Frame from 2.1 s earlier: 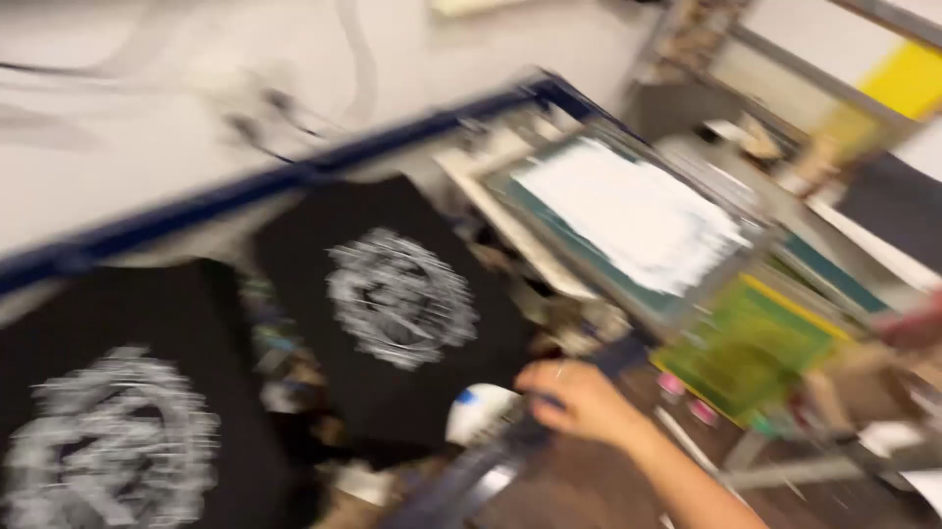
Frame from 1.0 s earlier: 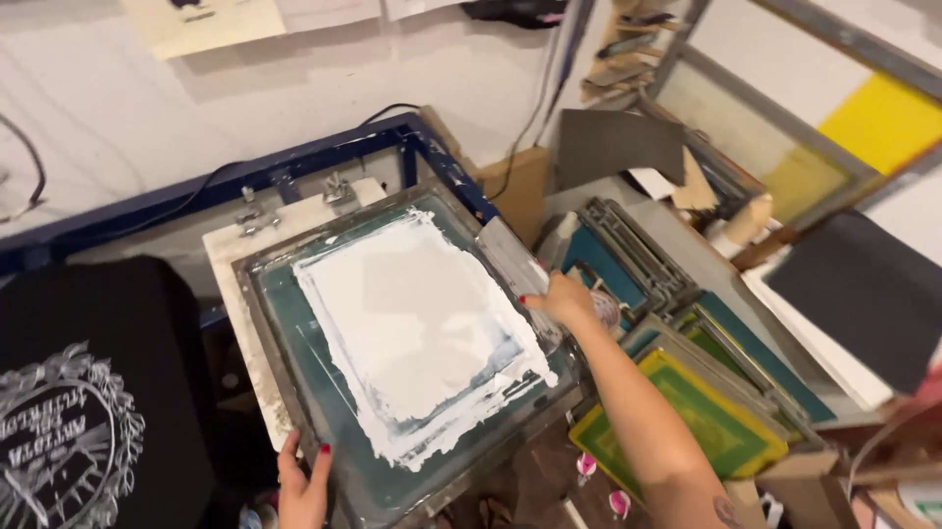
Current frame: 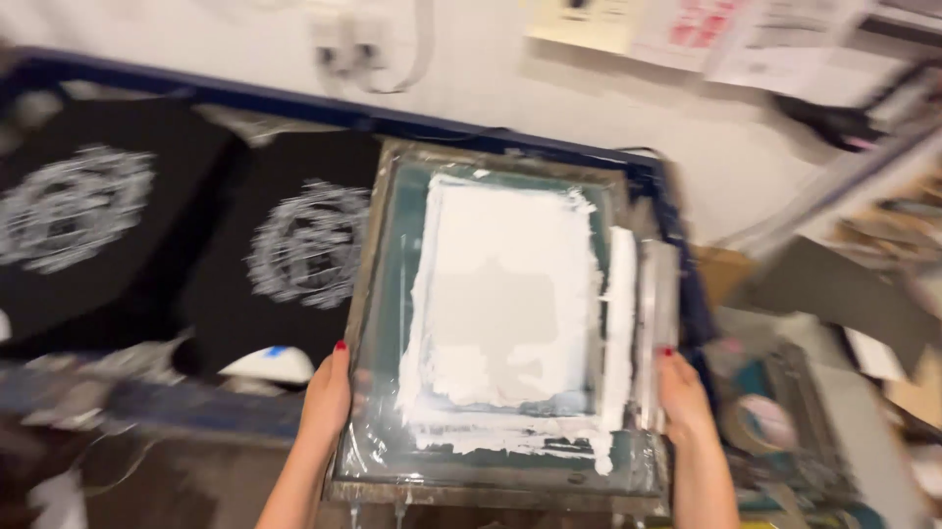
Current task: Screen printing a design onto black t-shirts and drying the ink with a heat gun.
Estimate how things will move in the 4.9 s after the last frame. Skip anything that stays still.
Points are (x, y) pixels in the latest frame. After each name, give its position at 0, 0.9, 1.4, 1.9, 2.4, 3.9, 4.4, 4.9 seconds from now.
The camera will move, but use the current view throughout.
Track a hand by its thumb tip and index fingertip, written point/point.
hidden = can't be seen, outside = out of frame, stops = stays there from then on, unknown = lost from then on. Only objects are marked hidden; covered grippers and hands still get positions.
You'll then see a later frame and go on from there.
screen printing frame with green mesh: (508, 323) (532, 333) (434, 314) (94, 249) (132, 247) (226, 301) hidden hidden
metal squeegee: (645, 335) (656, 340) (620, 341) (398, 299) (376, 292) (300, 173) (318, 187) (303, 176)
left hand: (337, 346)/(363, 365) (334, 369)/(339, 380) (291, 363)/(298, 362) (70, 316)/(98, 321) (116, 300)/(140, 304) (224, 462)/(239, 428) unknown
right hand: (658, 353)/(647, 352) (667, 366)/(646, 363) (633, 375)/(619, 366) (416, 330)/(427, 330) (392, 315)/(408, 323) (328, 183)/(331, 159) (325, 205)/(346, 191) (297, 194)/(334, 189)

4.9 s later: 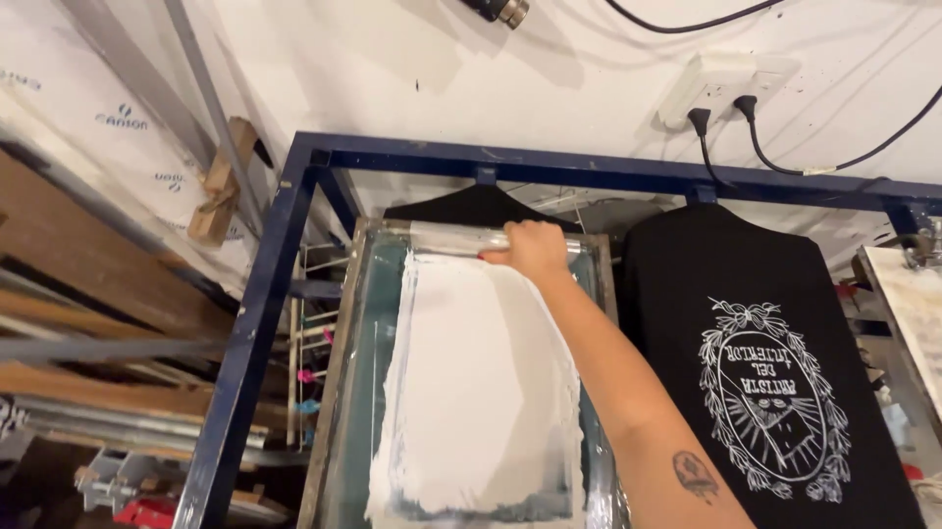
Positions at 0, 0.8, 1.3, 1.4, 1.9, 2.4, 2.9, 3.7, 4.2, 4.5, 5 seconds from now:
screen printing frame with green mesh: hidden (475, 382) (475, 382) (475, 382) (475, 382) (475, 382) (481, 375) (740, 402) (848, 416) (827, 405) (801, 392)
metal squeegee: (493, 242) (503, 288) (505, 415) (506, 439) (505, 503) (503, 437) (617, 417) (939, 454) outside outside (816, 259)
right hand: (479, 259)/(514, 246) (484, 308)/(522, 285) (479, 431)/(526, 412) (481, 458)/(529, 441) (483, 526)/(532, 504) (507, 465)/(540, 430) (638, 409)/(633, 429) outside/(938, 461) outside outside (823, 266)/(831, 253)

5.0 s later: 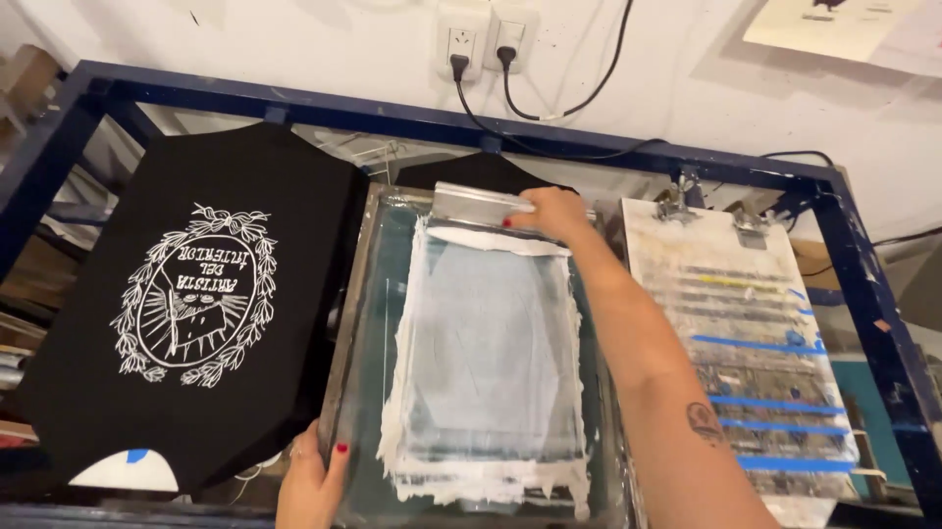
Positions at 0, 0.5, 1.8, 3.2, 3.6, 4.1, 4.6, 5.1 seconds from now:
screen printing frame with green mesh: (486, 360) (488, 358) (482, 373) (504, 328) (490, 335) (487, 337) stops
metal squeegee: (503, 215) (496, 213) (630, 385) (670, 394) (646, 397) (630, 395) (563, 239) (495, 190)
left hand: (340, 443)/(318, 417) (348, 443)/(315, 415) (323, 416)/(321, 418) (335, 403)/(351, 407) (341, 393)/(345, 394) (358, 429)/(342, 399) outside/(443, 518) (443, 528)/(445, 509)
right hand: (505, 221)/(525, 211) (493, 223)/(524, 214) (645, 383)/(643, 394) (693, 418)/(666, 396) (665, 400)/(639, 398) (650, 391)/(634, 402) (593, 257)/(589, 254) (498, 198)/(520, 184)

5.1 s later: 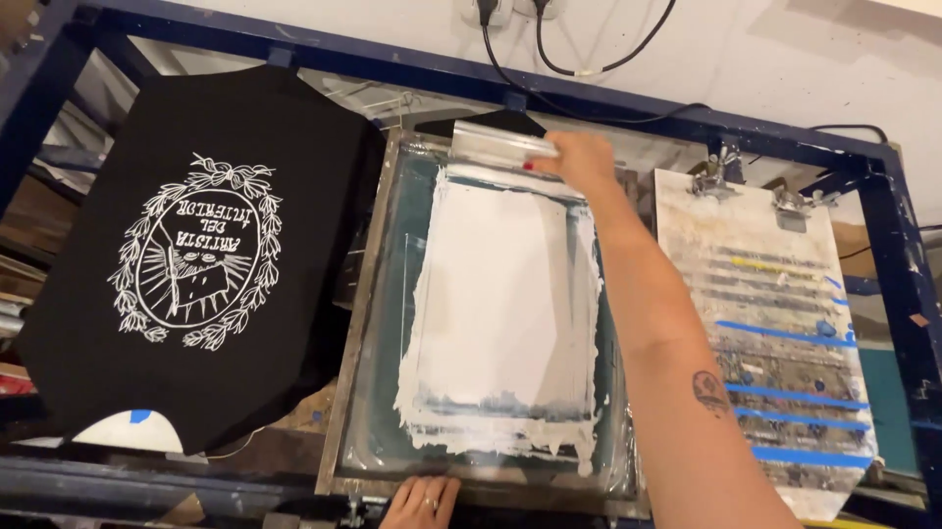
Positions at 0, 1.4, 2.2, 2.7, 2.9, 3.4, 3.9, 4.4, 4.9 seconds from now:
screen printing frame with green mesh: (497, 312) (503, 303) (503, 303) (503, 303) (503, 303) (505, 318) (533, 332) (607, 393) (594, 402)
metal squeegee: (523, 154) (530, 185) (521, 377) (523, 402) (541, 382) (631, 368) (721, 387) (816, 459) (783, 463)
left hand: (453, 501)/(456, 482) (476, 192)/(472, 182) (460, 383)/(453, 375) (483, 430)/(468, 390) (420, 359)/(408, 327) (340, 375)/(340, 383) (331, 412)/(335, 413) (405, 477)/(415, 474) (414, 474)/(412, 466)
right hand: (526, 163)/(550, 148) (514, 198)/(550, 182) (497, 386)/(544, 378) (501, 433)/(546, 404) (554, 395)/(592, 376) (668, 360)/(658, 377) (758, 389)/(726, 397) (853, 464)/(811, 464) (822, 467)/(789, 477)

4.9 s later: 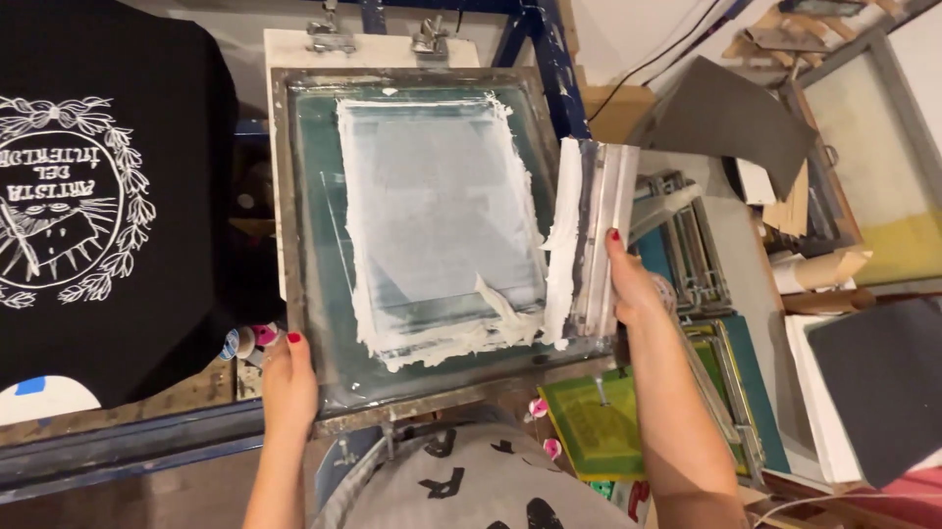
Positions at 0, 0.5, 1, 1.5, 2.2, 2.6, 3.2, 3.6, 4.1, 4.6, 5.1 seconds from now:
metal squeegee: (592, 240) (526, 260) (478, 329) (485, 303) (501, 363) (472, 323) (433, 165) (420, 98) (461, 170) (529, 192) (437, 74)
left hand: (291, 329)/(300, 336) (474, 371)/(474, 322) (418, 357)/(427, 327) (441, 331)/(446, 303) (315, 346)/(284, 338) (316, 346)/(289, 337) (315, 351)/(291, 339) (314, 362)/(285, 346) (382, 273)/(396, 254) (503, 297)/(504, 264) (322, 380)/(307, 352)
right hand: (609, 226)/(603, 253) (524, 283)/(543, 258) (531, 355)/(540, 303) (536, 305)/(533, 286) (571, 356)/(557, 335) (516, 292)/(508, 280) (477, 154)/(467, 135) (457, 86)/(448, 65) (538, 160)/(527, 154) (552, 198)/(548, 177) (466, 83)/(453, 50)

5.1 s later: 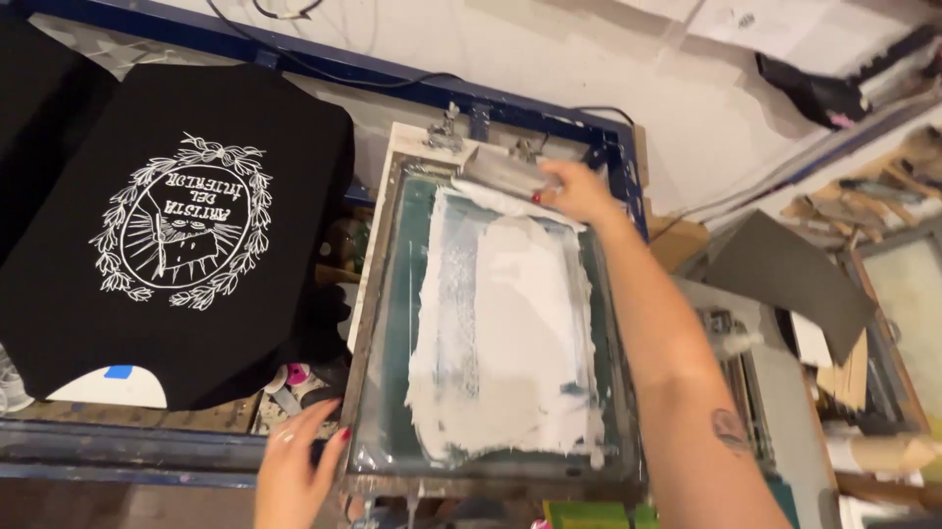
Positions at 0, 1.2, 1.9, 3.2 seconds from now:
screen printing frame with green mesh: (497, 323) (499, 316) (502, 321) (526, 325)
metal squeegee: (518, 184) (508, 404) (616, 297) (645, 356)
right hand: (542, 196)/(536, 167) (513, 413)/(525, 393) (638, 308)/(648, 310) (663, 365)/(672, 365)

